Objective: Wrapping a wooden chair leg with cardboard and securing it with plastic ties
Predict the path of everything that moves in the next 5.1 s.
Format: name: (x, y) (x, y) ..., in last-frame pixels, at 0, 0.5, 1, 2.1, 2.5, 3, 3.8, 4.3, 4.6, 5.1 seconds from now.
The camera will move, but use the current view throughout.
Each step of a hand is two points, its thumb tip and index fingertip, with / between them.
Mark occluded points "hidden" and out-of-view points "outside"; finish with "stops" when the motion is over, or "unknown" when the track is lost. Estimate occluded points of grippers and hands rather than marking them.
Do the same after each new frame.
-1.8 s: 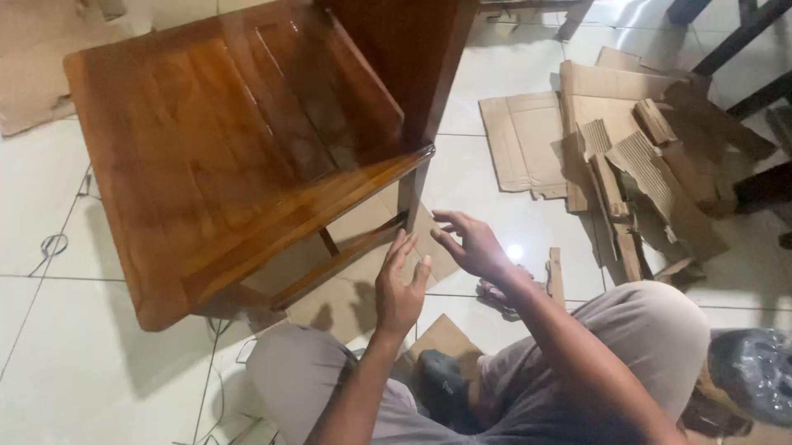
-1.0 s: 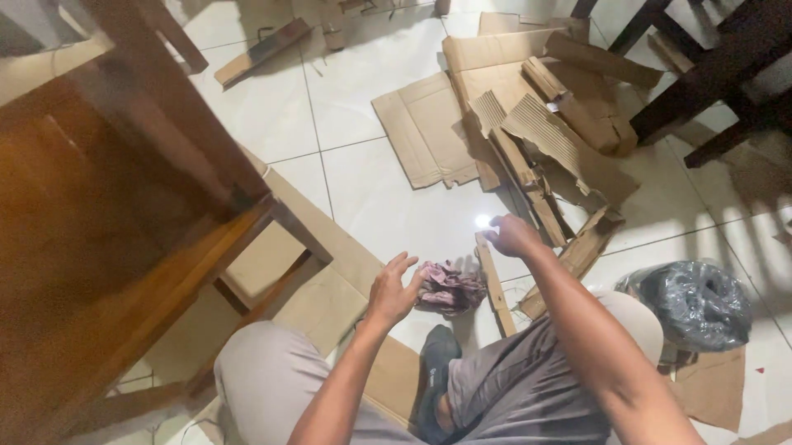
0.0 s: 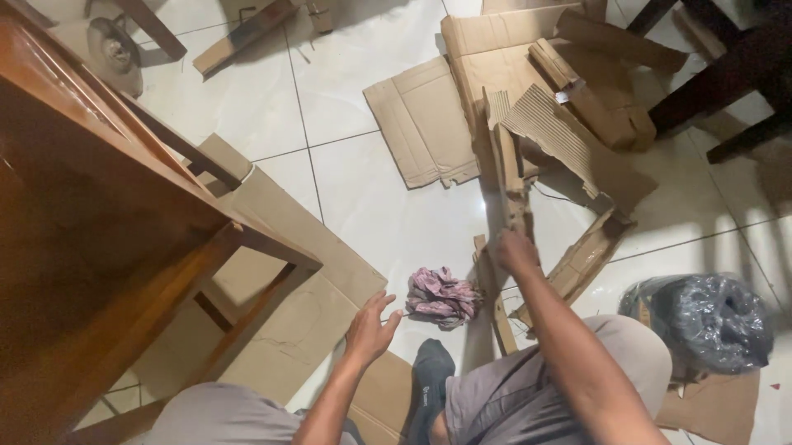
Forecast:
curved pale cardboard strip: (507, 173) (401, 235) (378, 246) (371, 220) (322, 258) (293, 258) (254, 260) (255, 260) (263, 259) (254, 279)
rolled brown cardboard strip: (512, 192) (407, 240) (409, 273) (445, 245) stops
left hand: (398, 313)/(393, 297) (411, 304)/(396, 292) (371, 305)/(370, 301) (397, 361)/(371, 310) (320, 285)/(283, 241) (312, 278)/(306, 281) (276, 273)/(274, 268) (278, 272)/(254, 254) (277, 275)/(264, 256) (251, 329)/(217, 310)
right hand: (500, 248)/(502, 239) (401, 309)/(396, 287) (419, 320)/(419, 295) (391, 263)/(383, 249) (359, 266)/(347, 254) (321, 261)/(306, 226) (264, 260)/(267, 226) (257, 266)/(260, 240) (266, 261)/(266, 239) (263, 262)/(264, 242)

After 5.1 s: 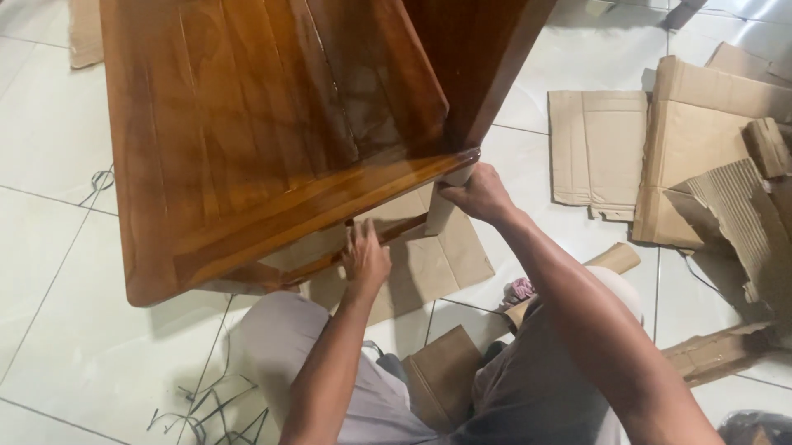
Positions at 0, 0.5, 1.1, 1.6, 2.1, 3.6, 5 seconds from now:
wooden chair: (303, 117) (308, 132) (318, 104) (314, 108) stops
curved pale cardboard strip: (444, 200) (440, 205) (420, 224) (391, 244) (395, 232) (398, 236) (394, 242)
left hand: (386, 248)/(369, 219) (341, 257)/(344, 251) (308, 247)/(316, 243) (303, 246)/(295, 225) (388, 231)/(386, 211) (380, 230)/(392, 221) (414, 257)/(386, 236)
right hand: (441, 193)/(445, 179) (433, 192)/(438, 174) (408, 214)/(418, 197) (368, 242)/(391, 215) (371, 254)/(385, 222) (363, 240)/(391, 228) (368, 262)/(401, 224)

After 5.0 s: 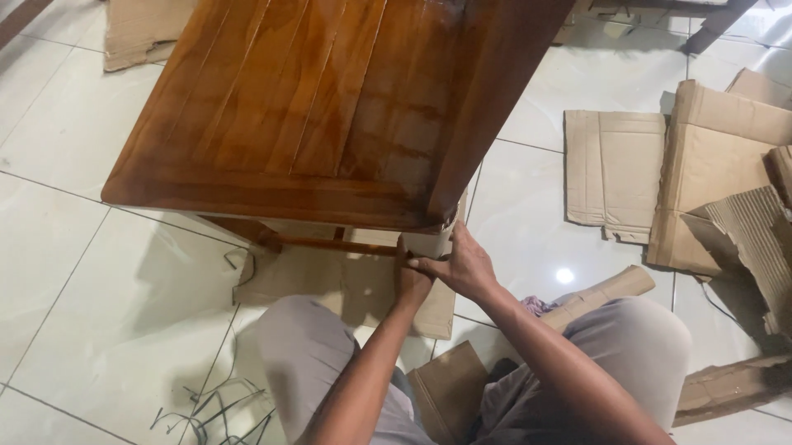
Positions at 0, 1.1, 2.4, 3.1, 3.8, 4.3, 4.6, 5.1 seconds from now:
left hand: (449, 260)/(421, 239) (453, 265)/(423, 240) (360, 334)/(349, 317) (288, 403)/(278, 382) outside outside outside outside
right hand: (412, 263)/(441, 227) (423, 264)/(460, 216) (408, 347)/(419, 335) (331, 388)/(337, 373) (302, 443)/(304, 432) (341, 425)/(342, 416) (344, 426)/(345, 416) (333, 431)/(335, 421)

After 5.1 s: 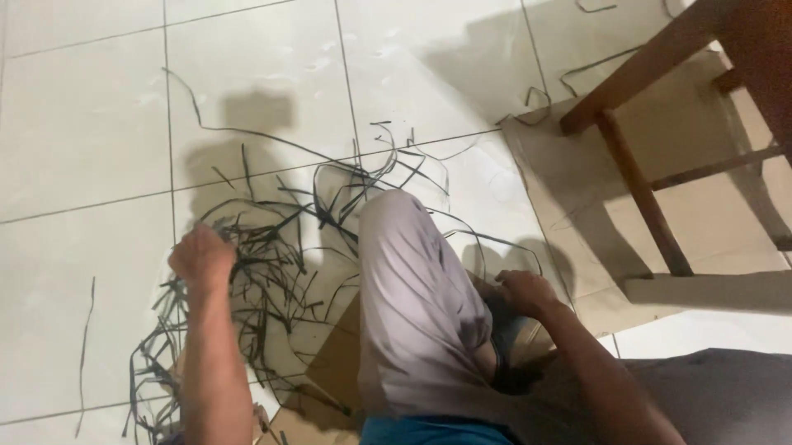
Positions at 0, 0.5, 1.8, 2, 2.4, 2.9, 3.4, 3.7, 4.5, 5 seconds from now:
curved pale cardboard strip: (712, 292) (712, 292) (712, 292) (712, 292) (712, 292) (712, 292) (712, 292) (720, 276) (745, 286) (750, 286)
bunch of black plastic ties: (229, 245) (360, 150) (431, 212) (454, 200) stops
single black plastic tie: hidden hidden hidden (451, 148) (485, 190) (576, 229) (756, 323) outside outside outside
left hand: (228, 244)/(205, 238) (372, 144)/(380, 131) (458, 208)/(456, 207) (466, 160)/(463, 163) (481, 160)/(477, 161) (572, 214)/(567, 209) (738, 255)/(731, 233) outside (786, 311)/outside (785, 268)/outside
right hand: (500, 286)/(499, 281) (506, 290)/(504, 284) (521, 283)/(518, 279) (522, 279)/(521, 274) (541, 246)/(535, 243) (591, 240)/(580, 247) (771, 340)/(759, 347) outside outside outside

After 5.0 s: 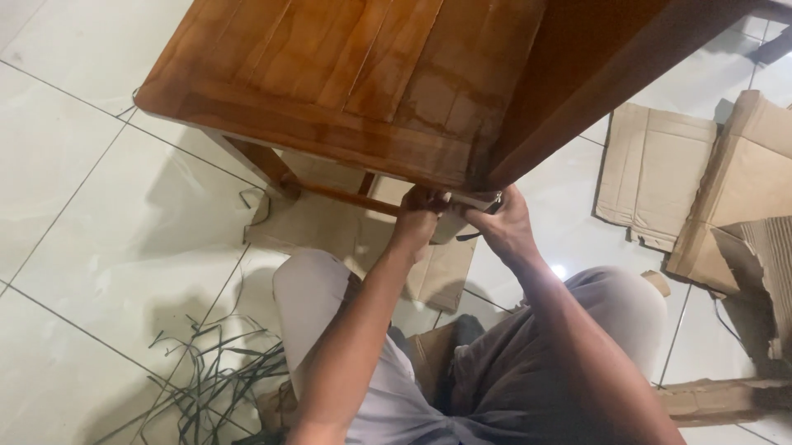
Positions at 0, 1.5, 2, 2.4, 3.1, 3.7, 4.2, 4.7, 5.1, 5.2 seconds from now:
curved pale cardboard strip: (458, 216) (490, 219) stops
single black plastic tie: (476, 208) (480, 223) (477, 219) (468, 226) (466, 232) (466, 231) (470, 233) stops
left hand: (445, 204)/(446, 193) (459, 210)/(455, 215) (459, 211)/(456, 218) (474, 212)/(469, 222) (469, 233)/(464, 239) (468, 239)/(464, 241) (471, 250)/(470, 251) (471, 257)/(473, 245) (467, 246)/(471, 242) (467, 244)/(469, 240)
right hand: (470, 219)/(476, 182) (468, 210)/(491, 184) (495, 222)/(493, 204) (479, 244)/(475, 234) (462, 255)/(461, 254) (448, 274)/(455, 278) (477, 230)/(479, 228) (472, 233)/(469, 237) stops

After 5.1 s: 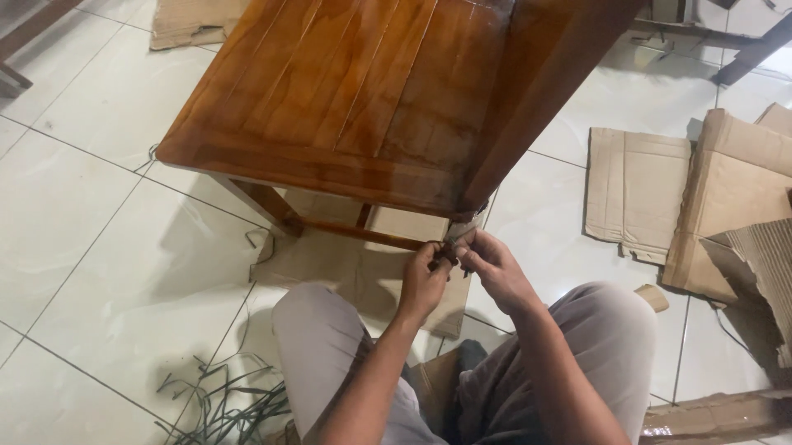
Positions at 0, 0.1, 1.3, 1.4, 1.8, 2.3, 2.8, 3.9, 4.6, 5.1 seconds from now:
left hand: (449, 260)/(453, 256) (449, 258)/(451, 255) (440, 236)/(438, 235) (440, 237)/(438, 234) (435, 244)/(430, 246) (442, 244)/(449, 253) (442, 227)/(449, 240) (452, 251)/(459, 259) (447, 248)/(447, 256) (451, 254)/(449, 255)
right hand: (452, 249)/(450, 249) (454, 249)/(452, 249) (461, 248)/(479, 221) (459, 250)/(478, 218) (455, 259)/(468, 220) (463, 263)/(469, 221) (471, 259)/(465, 249) (469, 269)/(454, 250) (459, 280)/(449, 243) (458, 284)/(451, 242)

